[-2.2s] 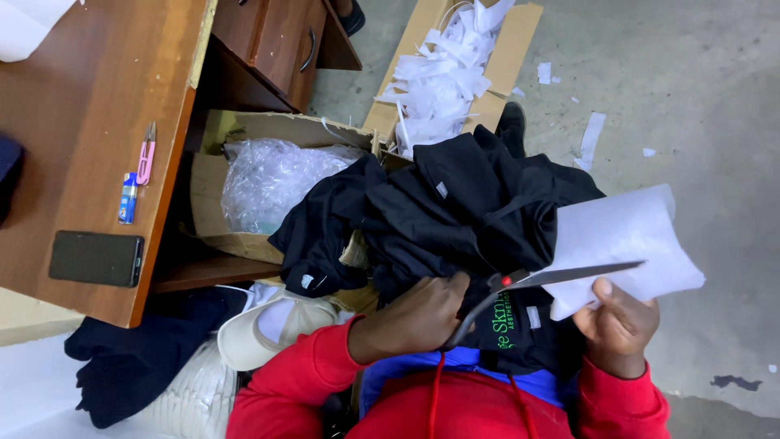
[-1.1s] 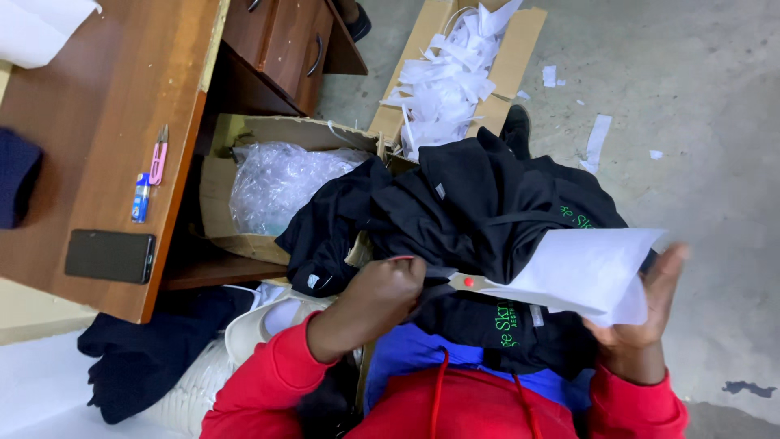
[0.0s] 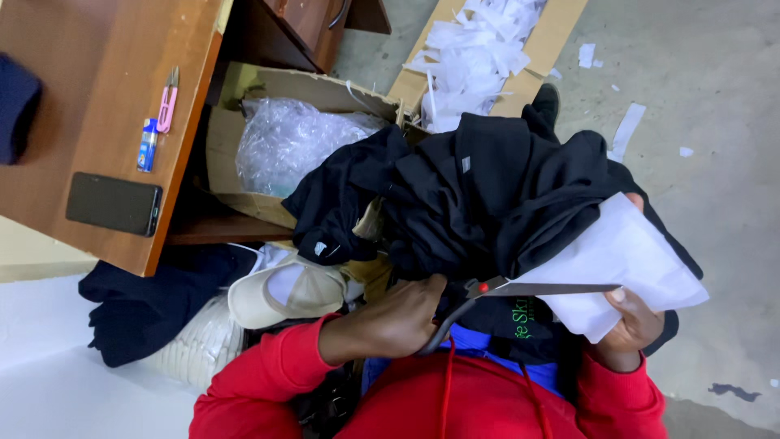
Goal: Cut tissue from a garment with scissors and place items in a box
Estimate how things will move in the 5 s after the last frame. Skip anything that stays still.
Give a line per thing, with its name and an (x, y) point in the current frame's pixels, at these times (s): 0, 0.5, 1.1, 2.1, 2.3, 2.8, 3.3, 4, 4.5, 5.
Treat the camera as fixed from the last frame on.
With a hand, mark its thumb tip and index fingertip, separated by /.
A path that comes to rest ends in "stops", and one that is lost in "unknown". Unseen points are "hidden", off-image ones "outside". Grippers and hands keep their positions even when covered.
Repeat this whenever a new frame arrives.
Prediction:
large black-handled scissors: (487, 288) (485, 288) (493, 284) (508, 270) (511, 276) (500, 214) (497, 172) (518, 207) (515, 221) (453, 311)
white backing tissue piece: (619, 268) (590, 280) (574, 295) (550, 295) (559, 291) (556, 291) (592, 307) (558, 306) (565, 302) (581, 307)
black garment with green embroidery: (500, 201) (493, 201) (486, 202) (486, 199) (484, 199) (476, 188) (481, 185) (482, 186) (489, 188) (493, 198)
left hand: (450, 329)/(439, 306) (444, 335)/(433, 312) (447, 312)/(436, 303) (467, 306)/(455, 289) (462, 306)/(454, 294) (501, 259)/(484, 240) (521, 236)/(508, 220) (526, 250)/(513, 230) (496, 275)/(477, 256) (402, 346)/(397, 333)
right hand: (615, 287)/(633, 202) (578, 298)/(615, 225) (553, 309)/(600, 243) (535, 301)/(543, 244) (549, 295)/(553, 246) (552, 283)/(556, 285) (632, 316)/(596, 296) (583, 253)/(545, 280) (573, 284)/(567, 286) (586, 274)/(573, 281)

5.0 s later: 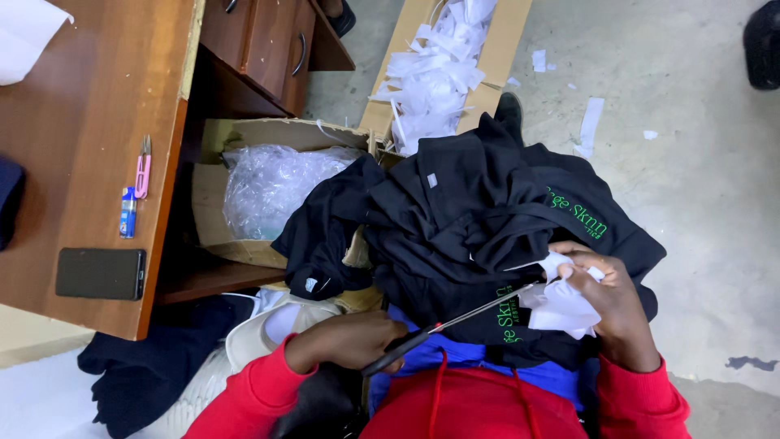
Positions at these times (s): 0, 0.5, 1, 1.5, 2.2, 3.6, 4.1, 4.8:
large black-handled scissors: (441, 326) (446, 314) (485, 294) (491, 259) (253, 146) (350, 200) (459, 239) (415, 229)
white backing tissue piece: (561, 301) (553, 304) (534, 313) (530, 311) (562, 302) hidden hidden hidden
black garment with green embroidery: (463, 210) (460, 212) (455, 213) (451, 209) (368, 164) (327, 235) stops
black garment with green embroidery: (591, 222) (591, 222) (591, 222) (591, 222) (591, 222) (591, 222) (509, 229) (529, 304)
left hand: (396, 368)/(390, 356) (404, 357)/(399, 335) (443, 333)/(433, 324) (461, 304)/(444, 291) (246, 193)/(224, 173) (366, 237)/(359, 235) (467, 300)/(460, 292) (459, 285)/(436, 285)
right hand: (559, 268)/(550, 278) (546, 280)/(550, 296) (524, 291)/(524, 288) (521, 289)/(519, 295) (558, 272)/(558, 290) (486, 87)/(477, 84) (586, 213)/(621, 208) (480, 373)/(479, 351)

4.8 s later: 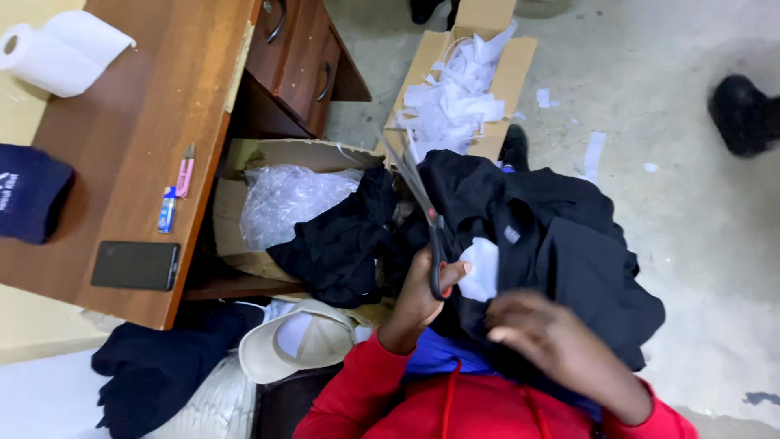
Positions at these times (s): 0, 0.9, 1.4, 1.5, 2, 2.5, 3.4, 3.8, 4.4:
large black-handled scissors: (431, 212) (409, 181) (486, 220) (479, 221) (462, 205) (456, 215) (395, 164) (498, 141) (472, 298)
black garment with green embroidery: (536, 244) (529, 222) (504, 231) (500, 227) (509, 225) (520, 230) (517, 224) (526, 222) (505, 224)
white backing tissue piece: (479, 268) (496, 243) (513, 194) (531, 202) (530, 203) (512, 226) (532, 253) (518, 247) (541, 216)
left hand: (471, 264)/(449, 263) (455, 232)/(452, 211) (508, 271)/(496, 250) (503, 273)/(493, 256) (511, 246)/(495, 229) (481, 272)/(469, 266) (451, 203)/(437, 179) (490, 190)/(477, 185) (454, 341)/(448, 342)
right hand: (490, 340)/(489, 323) (507, 262)/(510, 252) (533, 204)/(533, 228) (553, 194)/(544, 209) (522, 237)/(526, 231) (561, 219)/(580, 204) (550, 251)/(536, 265) (521, 281)/(513, 267) (541, 224)/(529, 226)

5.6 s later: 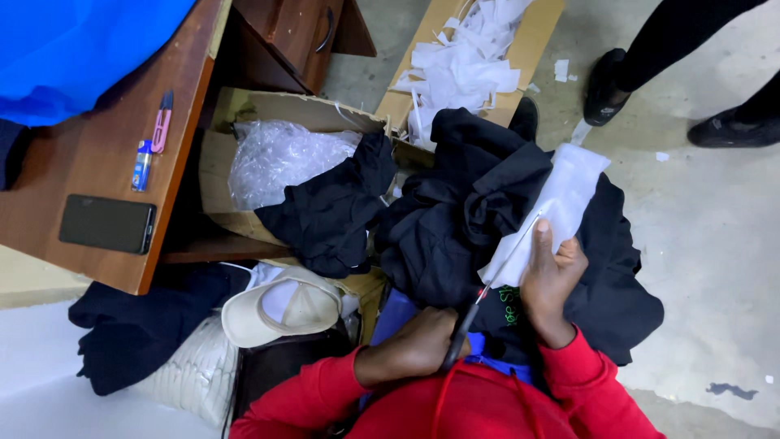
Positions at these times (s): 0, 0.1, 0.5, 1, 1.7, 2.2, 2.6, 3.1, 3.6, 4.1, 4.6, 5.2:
large black-handled scissors: (483, 291) (485, 289) (488, 279) (493, 273) (491, 263) (496, 264) (497, 262) (492, 253) (495, 248) (499, 247) (498, 243) (493, 236)
black garment with green embroidery: (500, 219) (499, 216) (493, 212) (492, 208) (485, 206) (475, 207) (475, 208) (478, 208) (476, 205) stops
white backing tissue piece: (551, 215) (550, 213) (546, 213) (545, 215) (533, 226) (537, 226) (541, 235) (533, 243) (536, 243) (542, 244) (537, 243) (530, 243)
left hand: (460, 349)/(450, 349) (465, 347)/(453, 342) (476, 335)/(462, 339) (479, 330)/(464, 338) (482, 320)/(473, 320) (489, 321)/(471, 310) (490, 321)/(473, 305) (489, 313)/(474, 302) (493, 305)/(466, 274) (483, 299)/(462, 273) (480, 295)/(463, 277) (471, 287)/(457, 282)
right hand: (544, 223)/(536, 221) (540, 224)/(534, 217) (531, 231)/(527, 225) (526, 240)/(523, 233) (517, 255)/(516, 242) (521, 260)/(511, 264) (516, 273)/(507, 263) (510, 278)/(503, 269) (510, 274)/(504, 264) (511, 276)/(504, 273) (510, 274)/(502, 273) (508, 270)/(504, 261)

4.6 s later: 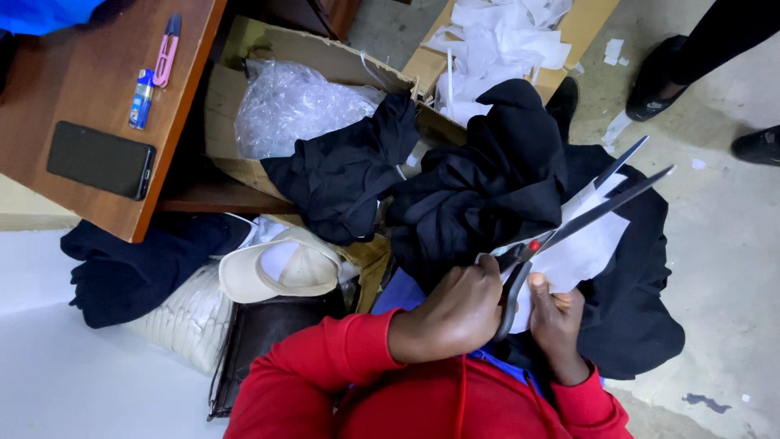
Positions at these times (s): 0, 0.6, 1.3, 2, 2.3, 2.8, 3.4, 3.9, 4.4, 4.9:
large black-handled scissors: (536, 245) (533, 237) (639, 86) (564, 120) (558, 135) (588, 187) (539, 167) (523, 198) (482, 307) (546, 294)
black garment with green embroidery: (512, 195) (515, 192) (594, 228) (600, 216) (595, 215) (588, 201) (573, 198) (558, 193) (551, 210) (544, 208)
white backing tissue piece: (573, 248) (566, 247) (540, 238) (549, 251) (551, 246) (572, 263) (590, 272) (650, 289) (654, 311) (625, 321)
left hand: (506, 298)/(489, 275) (499, 290)/(484, 281) (579, 150)/(589, 114) (566, 213)/(554, 177) (545, 213)/(536, 193) (549, 250)/(548, 229) (539, 241)/(534, 242) (539, 278)/(523, 270) (432, 331)/(433, 314) (501, 319)/(491, 300)
right hand: (537, 276)/(526, 273) (536, 272)/(531, 261) (540, 284)/(529, 291) (563, 224)/(562, 219) (552, 231)/(559, 222) (596, 200)/(591, 247) (570, 215)/(588, 236) (623, 268)/(700, 313) (639, 296)/(675, 356) (604, 310)/(594, 314)

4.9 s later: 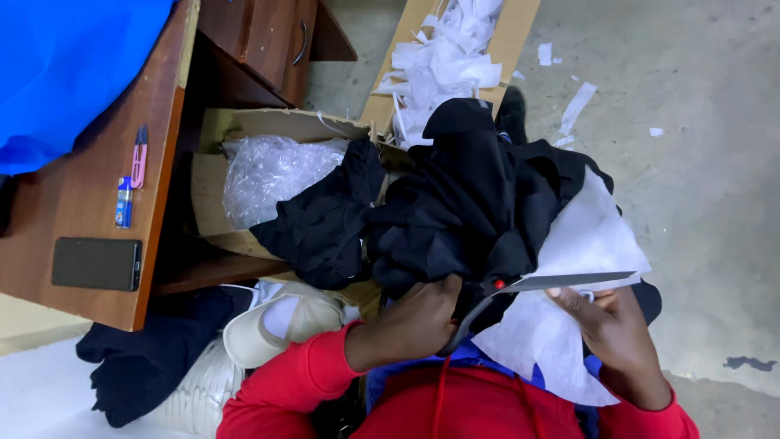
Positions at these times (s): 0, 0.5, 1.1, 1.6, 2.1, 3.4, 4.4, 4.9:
large black-handled scissors: (502, 284) (497, 285) (475, 288) (456, 314) (467, 307) (477, 301) (497, 292) (494, 297)
white backing tissue piece: (570, 290) (562, 290) (582, 306) (578, 297) (581, 295) (575, 289) (559, 317) (644, 355)
left hand: (467, 317)/(456, 302) (447, 316)/(443, 307) (410, 295)/(416, 290) (401, 337)/(406, 322) (436, 345)/(423, 325) (429, 344)/(424, 329) (453, 329)/(448, 310) (433, 327)/(430, 312)
right hand: (550, 285)/(544, 291) (542, 287)/(553, 290) (574, 300)/(570, 280) (570, 283)/(561, 284) (570, 284)/(577, 297) (530, 319)/(526, 306) (505, 331)/(494, 314) (614, 318)/(596, 298)

